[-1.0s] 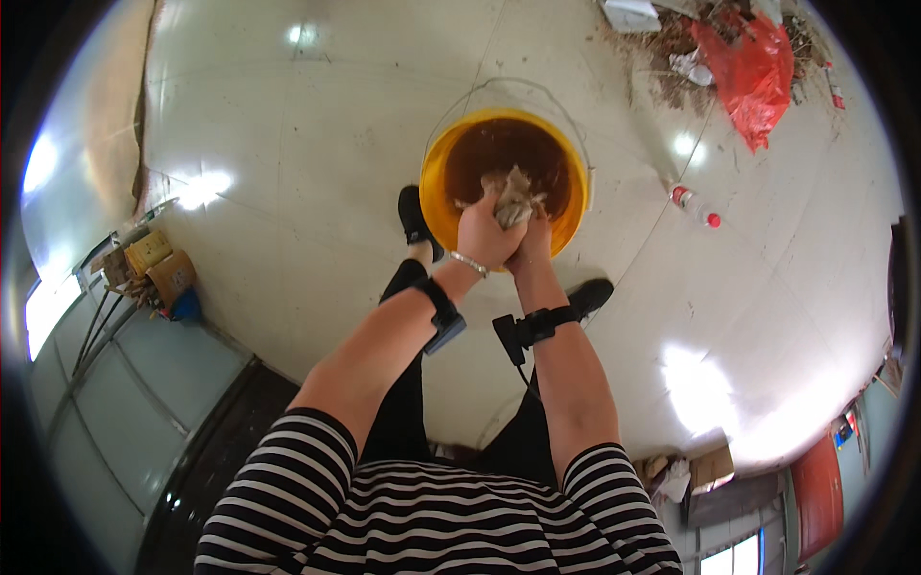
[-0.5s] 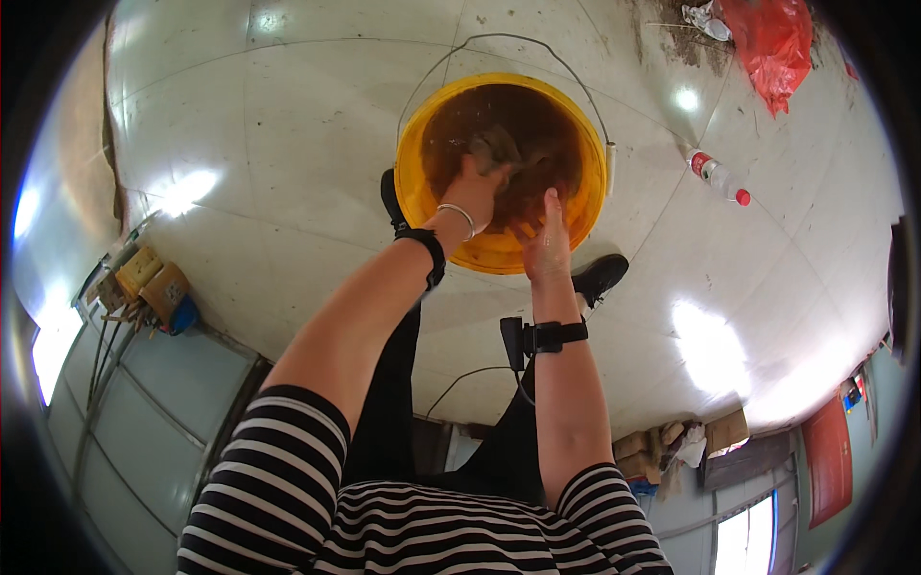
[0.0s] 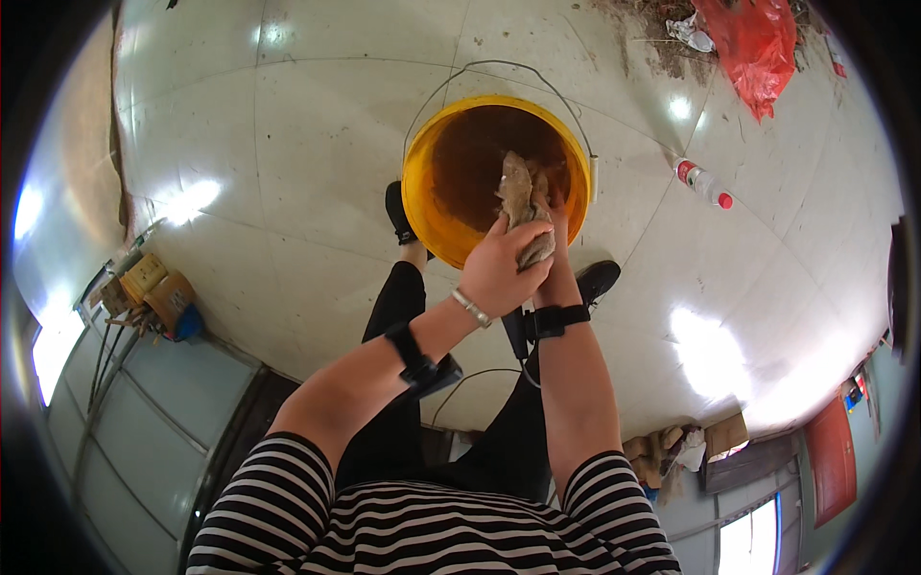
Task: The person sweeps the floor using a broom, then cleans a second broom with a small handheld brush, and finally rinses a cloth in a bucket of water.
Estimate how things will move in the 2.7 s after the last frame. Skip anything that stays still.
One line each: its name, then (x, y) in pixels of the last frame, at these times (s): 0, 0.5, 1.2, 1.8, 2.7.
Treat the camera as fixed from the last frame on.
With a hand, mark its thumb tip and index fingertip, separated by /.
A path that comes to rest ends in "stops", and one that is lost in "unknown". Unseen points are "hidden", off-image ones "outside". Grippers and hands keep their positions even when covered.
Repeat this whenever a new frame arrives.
wet gray-brown cloth: (525, 206) (498, 192) (524, 220) (498, 178) (510, 256)
left hand: (539, 253)/(545, 223) (472, 160)/(445, 141) (545, 256)/(537, 226) (479, 193)/(479, 174) (535, 200)/(524, 194)
right hand: (540, 179)/(536, 170) (537, 198)/(537, 180) (541, 185)/(529, 177) (531, 199)/(531, 188) (540, 198)/(519, 185)

